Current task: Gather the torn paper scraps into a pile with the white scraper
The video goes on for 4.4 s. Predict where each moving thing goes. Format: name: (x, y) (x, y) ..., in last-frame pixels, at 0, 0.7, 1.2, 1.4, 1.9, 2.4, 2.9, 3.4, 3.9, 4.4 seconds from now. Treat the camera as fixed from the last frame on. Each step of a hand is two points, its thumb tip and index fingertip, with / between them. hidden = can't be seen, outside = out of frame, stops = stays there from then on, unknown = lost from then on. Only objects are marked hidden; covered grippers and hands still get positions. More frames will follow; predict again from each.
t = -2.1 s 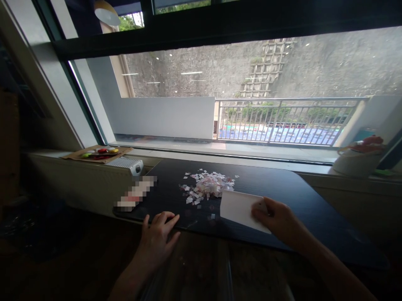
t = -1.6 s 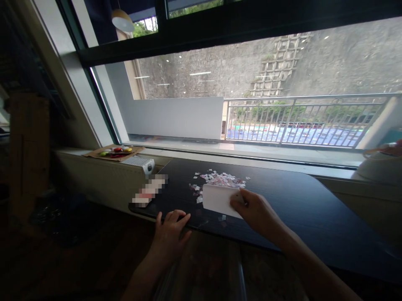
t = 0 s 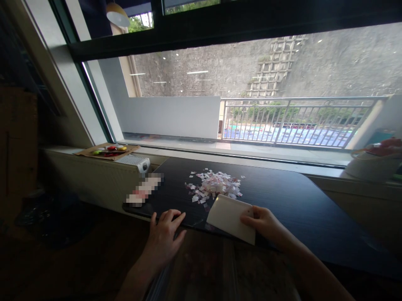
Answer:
white plastic scraper: (232, 218) (240, 206) (234, 208) (239, 207) (234, 216) (241, 219) (234, 208) (234, 211) (234, 213) (232, 215)
left hand: (179, 230)/(186, 215) (179, 230)/(186, 215) (178, 231)/(186, 215) (179, 230)/(186, 215) (179, 230)/(186, 215) (178, 230)/(186, 215) (179, 231)/(186, 215) (179, 231)/(186, 215) (177, 231)/(184, 221) (176, 235)/(182, 226)
right hand: (239, 217)/(240, 217) (248, 205)/(249, 205) (241, 207)/(241, 207) (247, 208)/(248, 207) (242, 214)/(240, 213) (247, 217)/(246, 216) (241, 209)/(240, 208) unknown

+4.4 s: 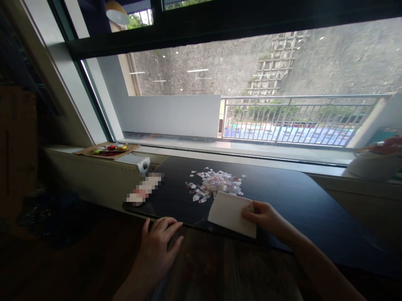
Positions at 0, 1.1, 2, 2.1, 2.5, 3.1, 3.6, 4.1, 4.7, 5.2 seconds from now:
white plastic scraper: (233, 214) (235, 217) (222, 218) (223, 216) (220, 214) (228, 218) (247, 210) stops
left hand: (176, 235)/(182, 226) (176, 235)/(182, 225) (176, 235)/(181, 226) (176, 235)/(180, 227) (175, 236)/(180, 226) (185, 231)/(193, 225) (196, 226)/(200, 229) (189, 212)/(189, 217) (194, 230)/(200, 234) (194, 226)/(199, 230)
right hand: (240, 212)/(240, 211) (243, 216)/(240, 214) (230, 216)/(228, 213) (231, 215)/(229, 213) (230, 219)/(231, 224) (239, 222)/(237, 226) (255, 211)/(252, 210) stops

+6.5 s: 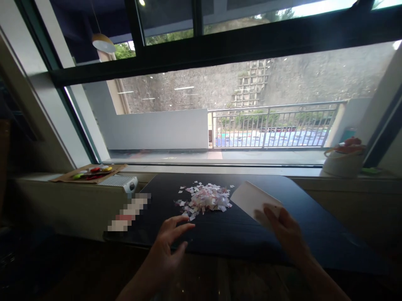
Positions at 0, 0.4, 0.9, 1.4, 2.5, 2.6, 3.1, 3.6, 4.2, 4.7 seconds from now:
white plastic scraper: (256, 205) (240, 203) (239, 207) (253, 209) (258, 227) (261, 231) (269, 232) (268, 238) (241, 203) (249, 208)
left hand: (183, 237)/(192, 225) (167, 213)/(169, 204) (169, 216)/(169, 208) stops
right hand: (261, 209)/(259, 207) (249, 207)/(245, 203) (250, 210)/(247, 209) (260, 214)/(260, 213) (272, 233)/(265, 227) (274, 235)/(267, 228) (283, 238)/(275, 230) (281, 243)/(273, 236) (250, 206)/(249, 203) (257, 210)/(255, 208)

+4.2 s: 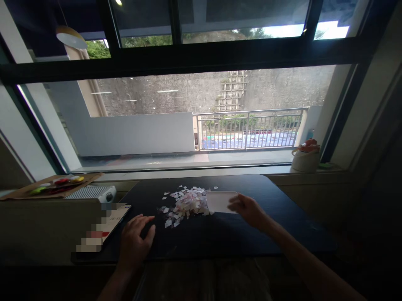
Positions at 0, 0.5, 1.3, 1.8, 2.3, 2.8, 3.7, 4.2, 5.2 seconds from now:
white plastic scraper: (223, 202) (230, 206) (233, 207) (248, 207) (250, 214) (247, 213) (256, 229) (252, 224) (250, 234)
right hand: (231, 204)/(230, 202) (237, 208)/(235, 206) (245, 210)/(242, 208) (256, 212)/(255, 211) (265, 216)/(262, 216) (255, 214)/(254, 211) (267, 233)/(263, 227) (262, 227)/(257, 222) (261, 237)/(256, 231)

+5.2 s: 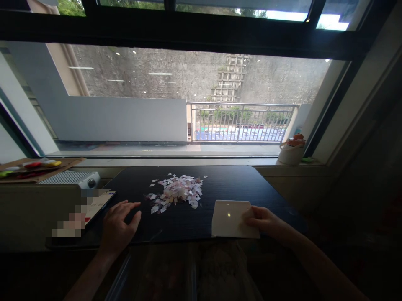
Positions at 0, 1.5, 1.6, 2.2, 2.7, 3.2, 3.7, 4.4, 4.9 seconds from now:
white plastic scraper: (234, 219) (216, 212) (221, 204) (225, 196) (220, 196) (222, 202) (230, 200) (236, 204) (230, 214)
right hand: (244, 221)/(240, 216) (221, 217)/(222, 216) (227, 211)/(229, 210) (228, 200)/(228, 200) (227, 199)/(226, 198) (230, 204)/(230, 204) (235, 203)/(236, 204) (243, 206)/(243, 205) (240, 216)/(237, 213)

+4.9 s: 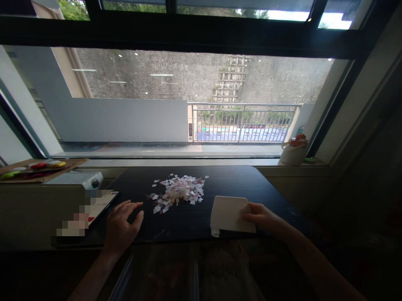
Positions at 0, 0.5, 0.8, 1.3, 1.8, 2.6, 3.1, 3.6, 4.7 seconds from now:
white plastic scraper: (232, 214) (236, 218) (226, 216) (190, 219) (189, 218) (188, 219) (206, 205) stops
left hand: (142, 211)/(142, 205) (141, 211)/(142, 205) (141, 210)/(143, 205) (141, 211)/(144, 204) (141, 210)/(144, 204) (141, 211)/(144, 205) (159, 240)/(164, 237) (159, 241)/(163, 244) (151, 243)/(155, 246)
right hand: (241, 217)/(239, 213) (245, 221)/(241, 216) (233, 218)/(231, 215) (198, 219)/(199, 219) (197, 221)/(197, 219) (196, 221)/(194, 219) (212, 209)/(212, 207) stops

